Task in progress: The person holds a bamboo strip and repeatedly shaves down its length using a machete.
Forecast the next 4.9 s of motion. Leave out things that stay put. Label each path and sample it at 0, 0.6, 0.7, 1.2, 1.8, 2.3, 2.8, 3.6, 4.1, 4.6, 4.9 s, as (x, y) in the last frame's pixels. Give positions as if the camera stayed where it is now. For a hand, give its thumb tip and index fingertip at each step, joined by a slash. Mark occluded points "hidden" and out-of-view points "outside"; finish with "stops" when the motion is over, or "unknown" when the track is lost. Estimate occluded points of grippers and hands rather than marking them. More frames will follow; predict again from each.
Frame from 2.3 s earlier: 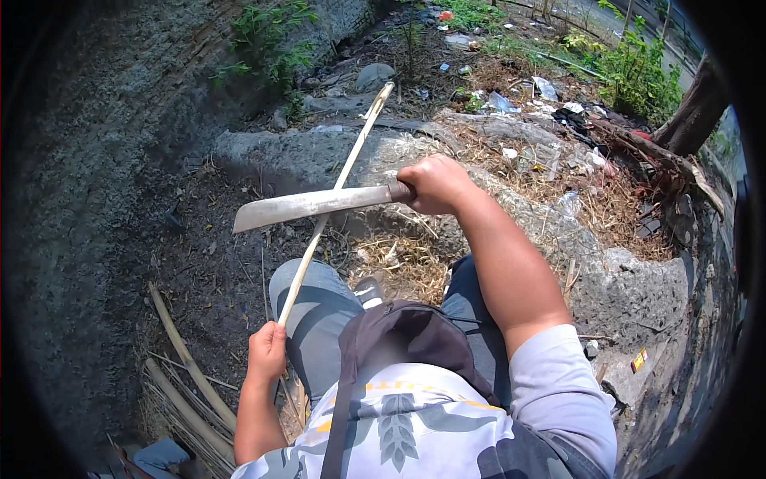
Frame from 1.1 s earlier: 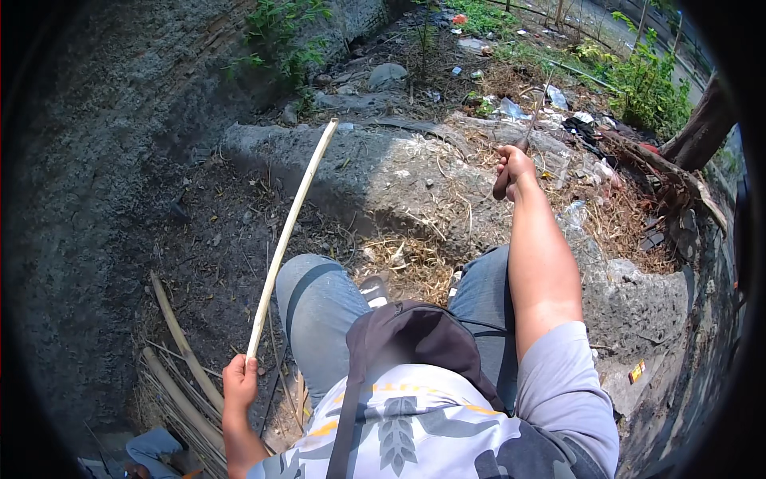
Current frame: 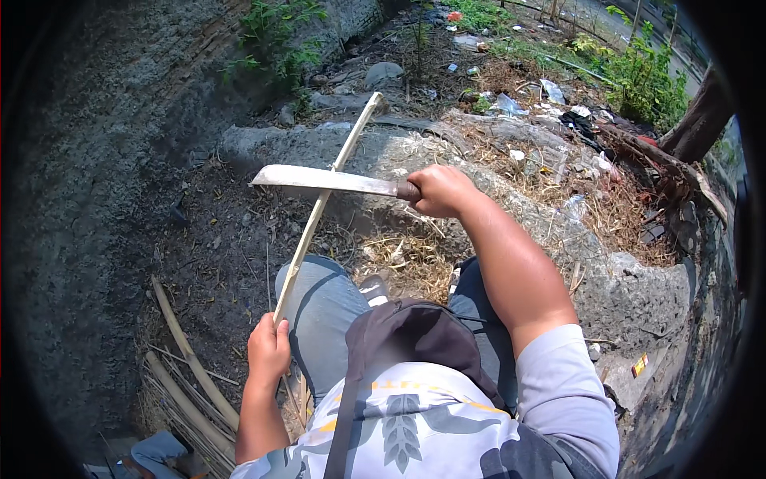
machete with wooden handle: (343, 182) (358, 158) (329, 207) (325, 196) (327, 203) (399, 122) (338, 198) (319, 241) (320, 246) (325, 200) (354, 165)
pale bamboo strip: (317, 212) (323, 206) (338, 197) (323, 183) (337, 170) (352, 194) (359, 184) (359, 186) (358, 189) (338, 188) (338, 197)
left hand: (285, 320)/(281, 318) (281, 314)/(277, 310) (287, 309)/(284, 306) (295, 291)/(293, 297) (305, 267)/(302, 273) (305, 290)/(299, 298) (309, 285)/(306, 288) (311, 289)/(308, 294) (309, 294)/(308, 298) (302, 296)/(300, 299) (294, 303)/(290, 306)
right hand: (421, 203)/(416, 195) (424, 195)/(422, 186) (411, 213)/(404, 204) (410, 212)/(403, 202) (412, 211)/(404, 201) (443, 174)/(440, 169) (420, 209)/(413, 200) (401, 222)/(395, 215) (396, 226)/(391, 218) (402, 219)/(401, 204) (416, 200)/(419, 191)

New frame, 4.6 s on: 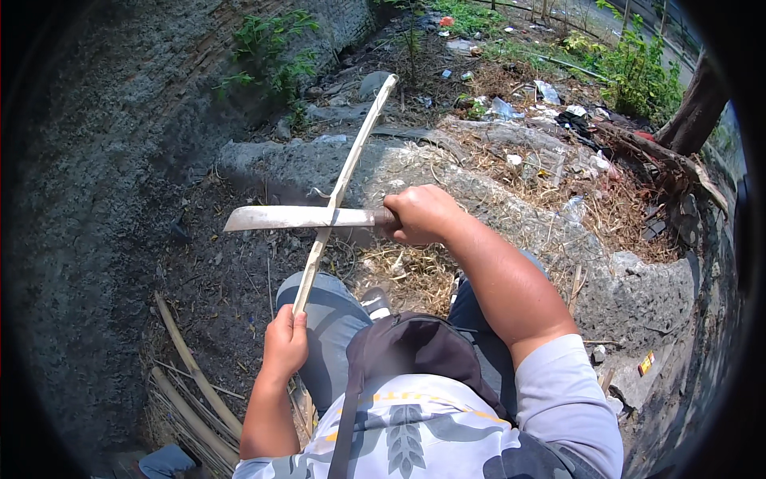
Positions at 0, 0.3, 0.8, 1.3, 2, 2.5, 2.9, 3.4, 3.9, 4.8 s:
machete with wooden handle: (321, 217) (348, 180) (312, 266) (316, 242) (311, 254) (328, 203) (405, 135) (406, 97) (333, 195) (310, 244)
pale bamboo strip: (334, 204) (334, 213) (341, 212) (331, 229) (329, 227) (301, 254) (306, 270) (295, 239) (343, 204) (328, 218)
left hand: (302, 312)/(301, 316) (295, 319)/(292, 323) (291, 322)/(288, 325) (286, 334)/(283, 335) (280, 329)/(276, 332) (267, 352)/(264, 357) (250, 362)/(247, 366) (262, 341)/(261, 346) (295, 309)/(293, 313) (285, 326)/(285, 329)
right hand: (398, 232)/(397, 217) (412, 212)/(415, 203) (392, 243)/(389, 232) (392, 249)/(391, 232) (372, 261)/(390, 236) (402, 228)/(401, 215) (443, 182)/(446, 179) (426, 172)/(432, 167) (415, 212)/(411, 200) (393, 226)/(390, 218)

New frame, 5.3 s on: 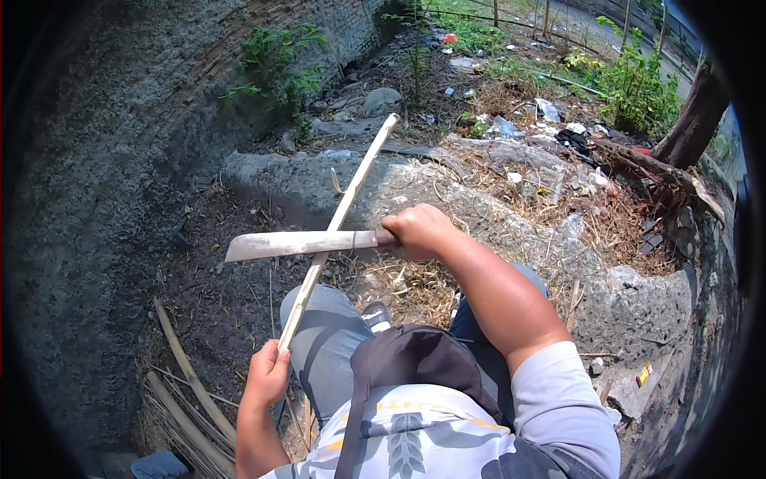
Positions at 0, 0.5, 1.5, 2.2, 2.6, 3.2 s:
machete with wooden handle: (321, 242) (350, 202) (452, 116) (347, 195) (344, 195) (419, 122)
pale bamboo strip: (328, 239) (314, 263) (302, 247) (308, 284) (310, 283) (298, 274)
left hand: (285, 351)/(287, 353) (277, 362)/(273, 375) (270, 354)/(264, 368) (267, 379)/(260, 391) (267, 385)/(266, 396) (264, 379)/(259, 393)
right hand: (400, 245)/(398, 235) (426, 226)/(419, 218) (450, 180)/(455, 180) (422, 220)/(416, 209) (421, 215)/(419, 205) (441, 188)/(445, 182)

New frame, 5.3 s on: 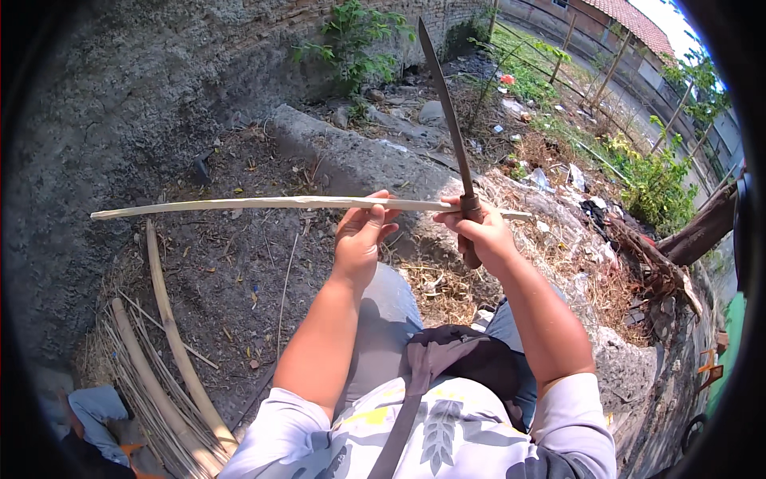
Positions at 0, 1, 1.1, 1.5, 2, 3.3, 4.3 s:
machete with wooden handle: (456, 141) (493, 143) (486, 154) (408, 236) (444, 189) (452, 177) (428, 200)
pale bamboo strip: (314, 201) (399, 244) (389, 237) (427, 218) (432, 216) (436, 209) (437, 216)
left hand: (374, 206)/(381, 192) (318, 324)/(302, 335) (322, 319)/(308, 334) (351, 302)/(341, 318) (360, 306)/(348, 321) (365, 303)/(352, 308) (370, 305)/(358, 316)
right hand: (451, 221)/(445, 201) (489, 217)/(492, 206) (491, 224)/(497, 215) (468, 269)/(470, 258) (493, 238)/(493, 231) (493, 239)/(490, 230) (489, 248)/(482, 237)

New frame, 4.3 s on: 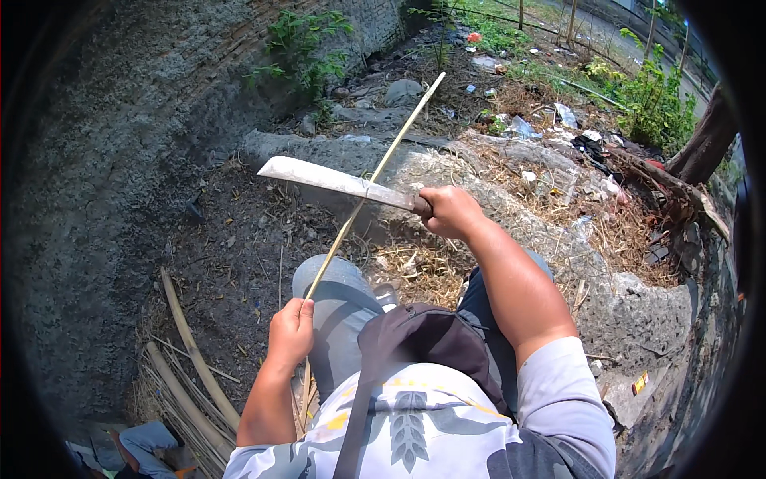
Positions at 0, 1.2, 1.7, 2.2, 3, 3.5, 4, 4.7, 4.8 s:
machete with wooden handle: (353, 186) (335, 222) (338, 223) (340, 241) (368, 182) (343, 244) (346, 233) (370, 193) (353, 219)
pale bamboo strip: (363, 199) (367, 203) (366, 212) (370, 222) (338, 222) (347, 225) (352, 234) (340, 244) (347, 239)
left hand: (311, 300)/(308, 311) (308, 309)/(309, 319) (305, 315)/(304, 324) (305, 320)/(305, 328) (280, 328)/(284, 340) (284, 327)/(288, 337) (282, 332)/(285, 341) (274, 339)/(278, 349) (279, 334)/(283, 344)
right hand: (433, 216)/(424, 207) (416, 234)/(411, 223) (422, 232)/(416, 224) (417, 240)/(410, 234) (443, 212)/(437, 205) (418, 238)/(415, 230) (422, 237)/(418, 230) (434, 219)/(435, 211) (423, 237)/(422, 226)

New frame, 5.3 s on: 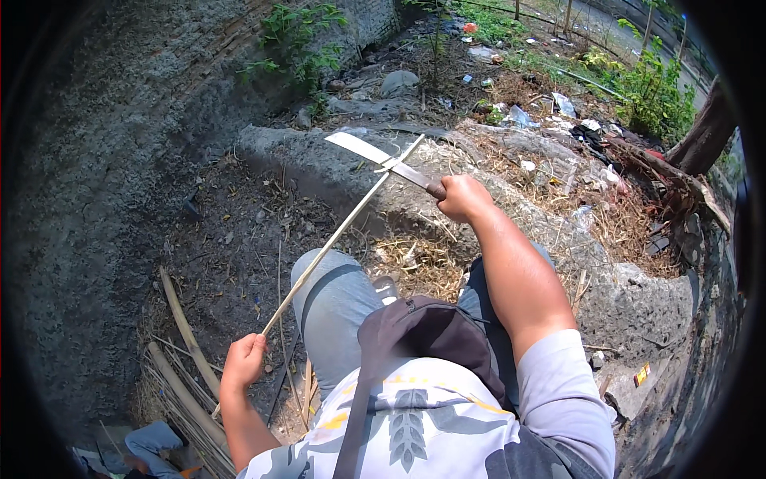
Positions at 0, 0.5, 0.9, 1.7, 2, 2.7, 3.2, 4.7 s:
machete with wooden handle: (393, 165) (386, 170) (376, 185) (364, 212) (404, 145) (382, 182) (491, 130) (350, 197)
pale bamboo strip: (330, 242) (324, 250) (334, 241) (326, 243) (311, 251) (322, 255) (307, 242) (346, 212)
left hand: (263, 334)/(264, 350) (253, 344)/(255, 360) (262, 335)/(265, 353) (263, 338)/(267, 354) (248, 353)/(251, 368) (250, 354)/(251, 370) (253, 351)/(258, 366) (296, 312)/(292, 315)
right hand: (447, 201)/(445, 194) (445, 204)/(445, 199) (448, 207)/(444, 199) (434, 215)/(432, 209) (461, 185)/(458, 179) (452, 201)/(451, 196) (467, 165)/(475, 169) (425, 228)/(421, 215)

